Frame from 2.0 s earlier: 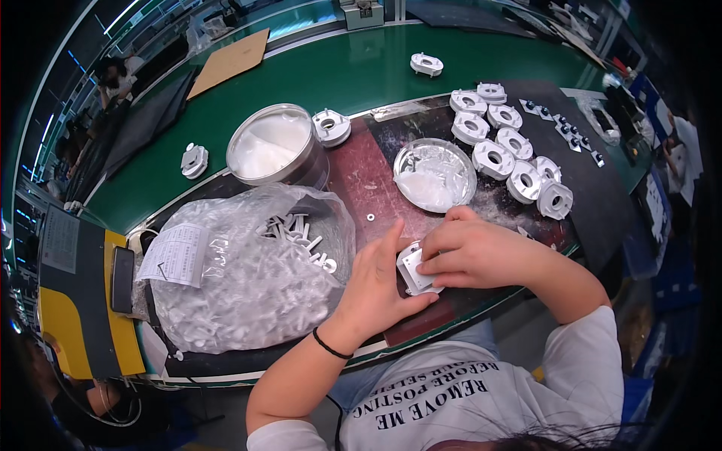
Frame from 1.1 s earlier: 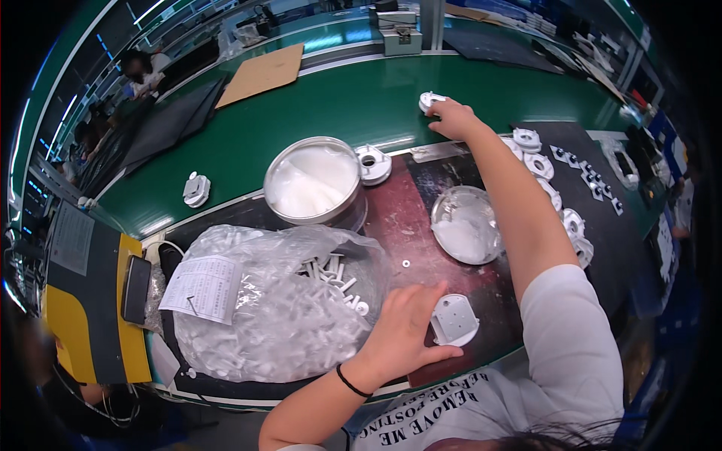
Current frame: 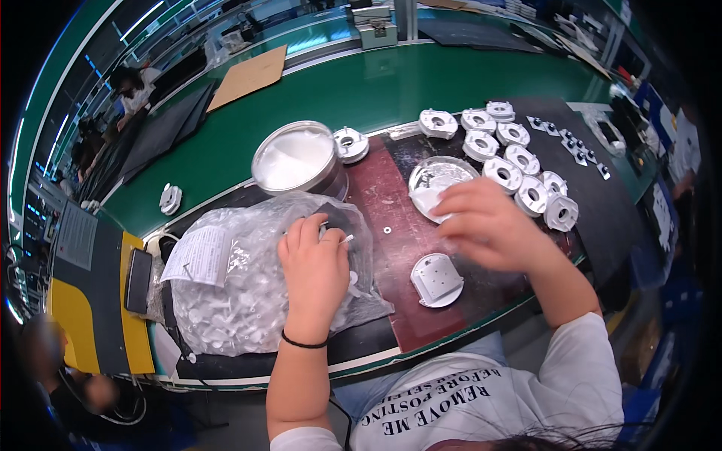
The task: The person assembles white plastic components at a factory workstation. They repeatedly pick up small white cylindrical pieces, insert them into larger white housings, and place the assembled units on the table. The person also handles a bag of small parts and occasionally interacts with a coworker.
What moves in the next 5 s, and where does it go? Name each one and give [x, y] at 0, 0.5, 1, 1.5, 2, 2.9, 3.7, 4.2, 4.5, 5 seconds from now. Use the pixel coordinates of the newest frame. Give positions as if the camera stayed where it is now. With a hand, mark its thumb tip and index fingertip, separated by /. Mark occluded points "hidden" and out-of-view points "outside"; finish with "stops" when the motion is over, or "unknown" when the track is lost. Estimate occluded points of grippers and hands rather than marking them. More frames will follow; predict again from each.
white plastic pin with round head: [346, 239] [405, 264] [502, 168] [495, 175] [492, 176] [492, 176] [465, 215] [438, 244] [438, 246] [433, 252]
left hand: [343, 247]/[340, 238] [403, 275]/[404, 257] [401, 279]/[407, 252] [399, 282]/[403, 257] [398, 281]/[404, 259] [400, 281]/[405, 261] [437, 321]/[406, 235] [437, 311]/[415, 229] [436, 312]/[413, 229] [436, 312]/[406, 227]
right hand: [455, 240]/[445, 232] [415, 278]/[407, 264] [487, 195]/[486, 188] [483, 201]/[483, 195] [483, 204]/[483, 199] [483, 201]/[484, 196] [461, 237]/[451, 230] [439, 263]/[432, 255] [440, 264]/[433, 255] [445, 261]/[433, 250]

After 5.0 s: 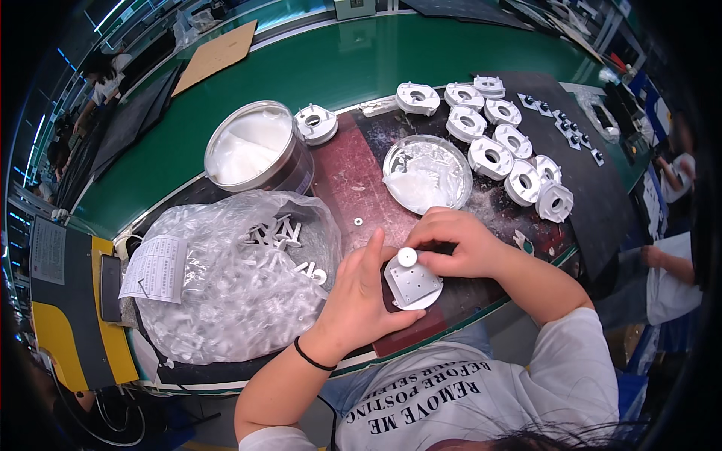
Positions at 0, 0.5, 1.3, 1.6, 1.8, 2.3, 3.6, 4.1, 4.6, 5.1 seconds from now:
white plastic housing: [413, 282] [403, 274] [307, 90] [282, 97] stops
small square plate with holes: [413, 280] [404, 274] [303, 78] [276, 88] stops
white plastic pin with round head: [407, 257] [394, 253] [299, 66] [276, 78] stops
left hand: [415, 311]/[377, 223] [408, 304]/[355, 222] [411, 294]/[405, 252] [412, 294]/[412, 249] [404, 287]/[400, 237] [399, 281]/[396, 231] [381, 284]/[377, 235] [384, 291]/[385, 244] [374, 279]/[377, 231] [371, 280]/[374, 232]
right hand: [424, 257]/[410, 245] [422, 256]/[401, 235] [347, 79]/[350, 84] [389, 82]/[390, 77] [400, 74]/[402, 70] outside [631, 284]/[598, 193] [614, 279]/[591, 237] unknown

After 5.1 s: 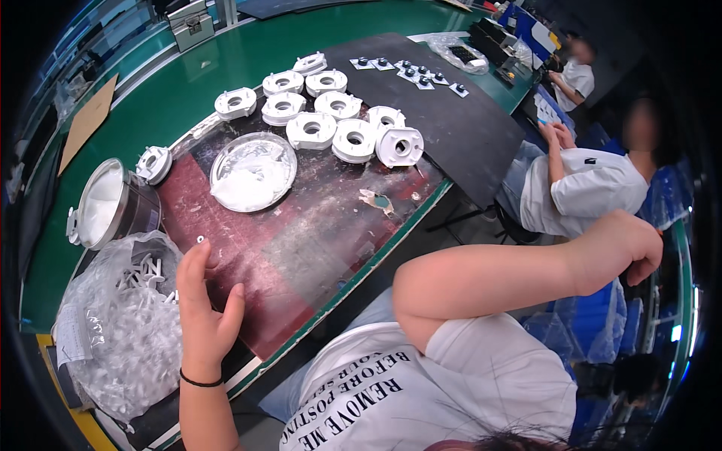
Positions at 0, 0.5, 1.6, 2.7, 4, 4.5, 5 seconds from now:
white plastic housing: [235, 104] [235, 104] [273, 278] [264, 285] [258, 296] [258, 281] [256, 282]
small square plate with holes: [459, 89] [459, 89] [459, 89] [464, 100] [269, 282] stops
left hand: [231, 289]/[208, 243] [245, 285]/[222, 243] [292, 310]/[243, 238] [279, 318]/[232, 246] [244, 295]/[255, 283] [291, 305]/[234, 238] [292, 304]/[231, 240]
right hand: [645, 244]/[640, 265] [264, 117]/[261, 94] [288, 260]/[286, 273] [461, 107]/[475, 99] [281, 318]/[240, 270] [291, 295]/[270, 279] [287, 296]/[272, 282]

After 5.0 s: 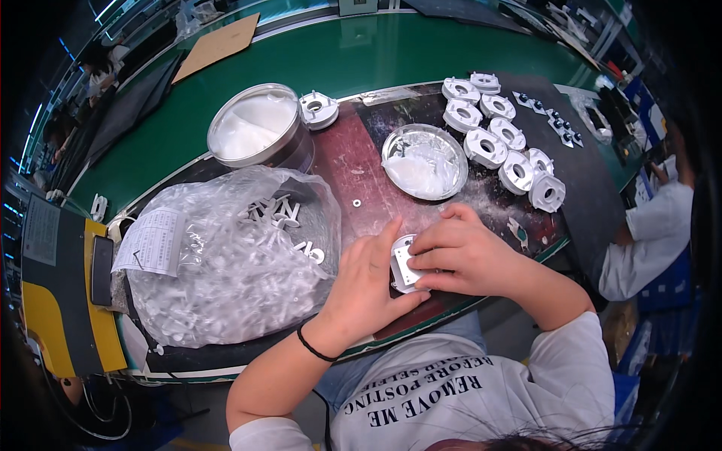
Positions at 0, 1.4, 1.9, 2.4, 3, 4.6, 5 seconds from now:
white plastic housing: [411, 265] hidden [431, 272] [431, 272] [431, 272] [431, 272] [422, 265]
white plastic pin with round head: hidden [375, 241] [380, 229] [425, 246] [508, 170] [515, 160] [438, 227]
left hand: [419, 295]/[395, 216] [344, 249]/[335, 233] [352, 243]/[332, 243] [380, 267]/[362, 244] [382, 268]/[370, 251] [381, 266]/[371, 240] [410, 300]/[383, 208]
right hand: [427, 287]/[420, 270] [379, 277]/[377, 253] [377, 250]/[380, 226] [404, 249]/[397, 230] [465, 187]/[466, 182] [474, 187]/[462, 180] [419, 244]/[414, 233]

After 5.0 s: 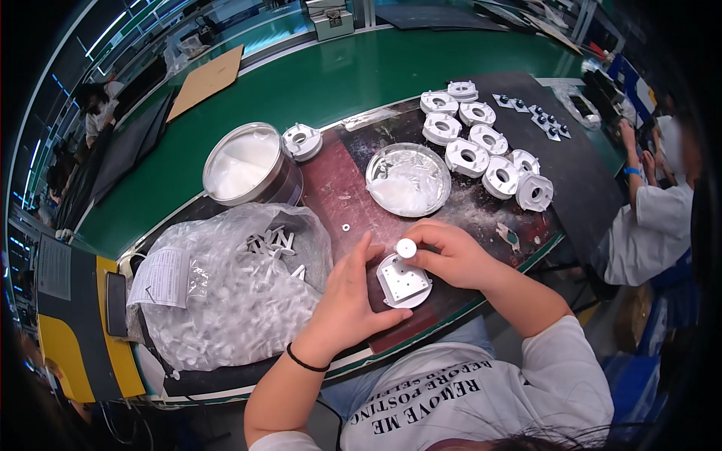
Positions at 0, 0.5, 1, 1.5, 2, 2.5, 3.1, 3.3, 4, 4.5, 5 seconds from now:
white plastic housing: [404, 282] [399, 284] [397, 277] [332, 112] [313, 98] stops
white plastic housing: [501, 177] [501, 177] [501, 177] [501, 177] [501, 177] [501, 177] [509, 214] [437, 287] [410, 302] stops
small square plate with holes: [404, 280] [400, 281] [398, 273] [331, 100] [313, 93] stops
small square plate with holes: [554, 134] [554, 134] [554, 134] [554, 134] [554, 134] [554, 134] [554, 134] [554, 134] [551, 133] [550, 133] [506, 164]
white plastic pin with round head: [406, 248] [393, 254] [390, 252] [309, 88] [310, 81] stops
left hand: [405, 314]/[369, 230] [405, 310]/[373, 230] [408, 307]/[366, 226] [396, 287]/[339, 223] [388, 282]/[363, 225] [387, 288]/[368, 232] [392, 296]/[376, 240] [419, 337]/[425, 270] [416, 334]/[409, 259] [416, 336]/[406, 257] [418, 317]/[399, 258]
right hand: [407, 260]/[402, 251] [413, 261]/[403, 246] [426, 268]/[417, 249] [371, 99]/[369, 104] [403, 106]/[403, 103] [504, 203]/[515, 163] [504, 239]/[497, 201] [434, 265]/[422, 275] [545, 138]/[544, 133] [540, 136]/[557, 133] [514, 184]/[519, 160]

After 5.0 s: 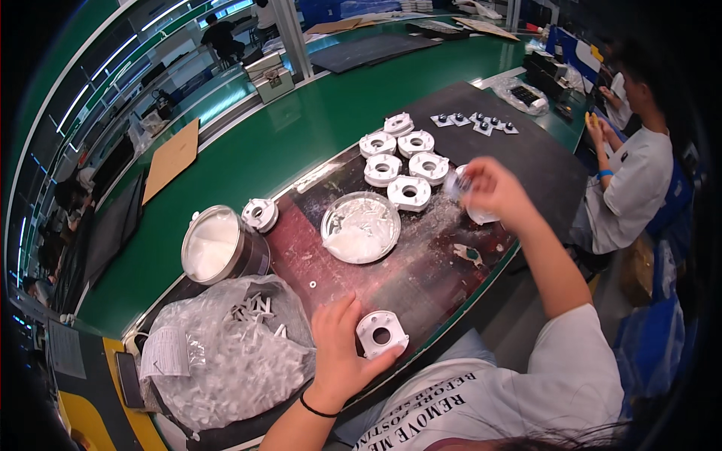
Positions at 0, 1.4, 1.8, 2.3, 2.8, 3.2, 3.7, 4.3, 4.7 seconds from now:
small square plate with holes: [456, 186] [400, 310] [386, 336] [391, 338] [392, 335] stops
left hand: [400, 349]/[365, 302] [397, 363]/[356, 289] [403, 360]/[370, 294] [411, 359]/[375, 294] stops
right hand: [469, 202]/[472, 175] [415, 327]/[398, 290] [407, 350]/[389, 329] [416, 349]/[397, 333] [417, 344]/[396, 329] [415, 345]/[395, 329] [414, 346]/[393, 330] [415, 346]/[393, 333] [417, 353]/[404, 338]

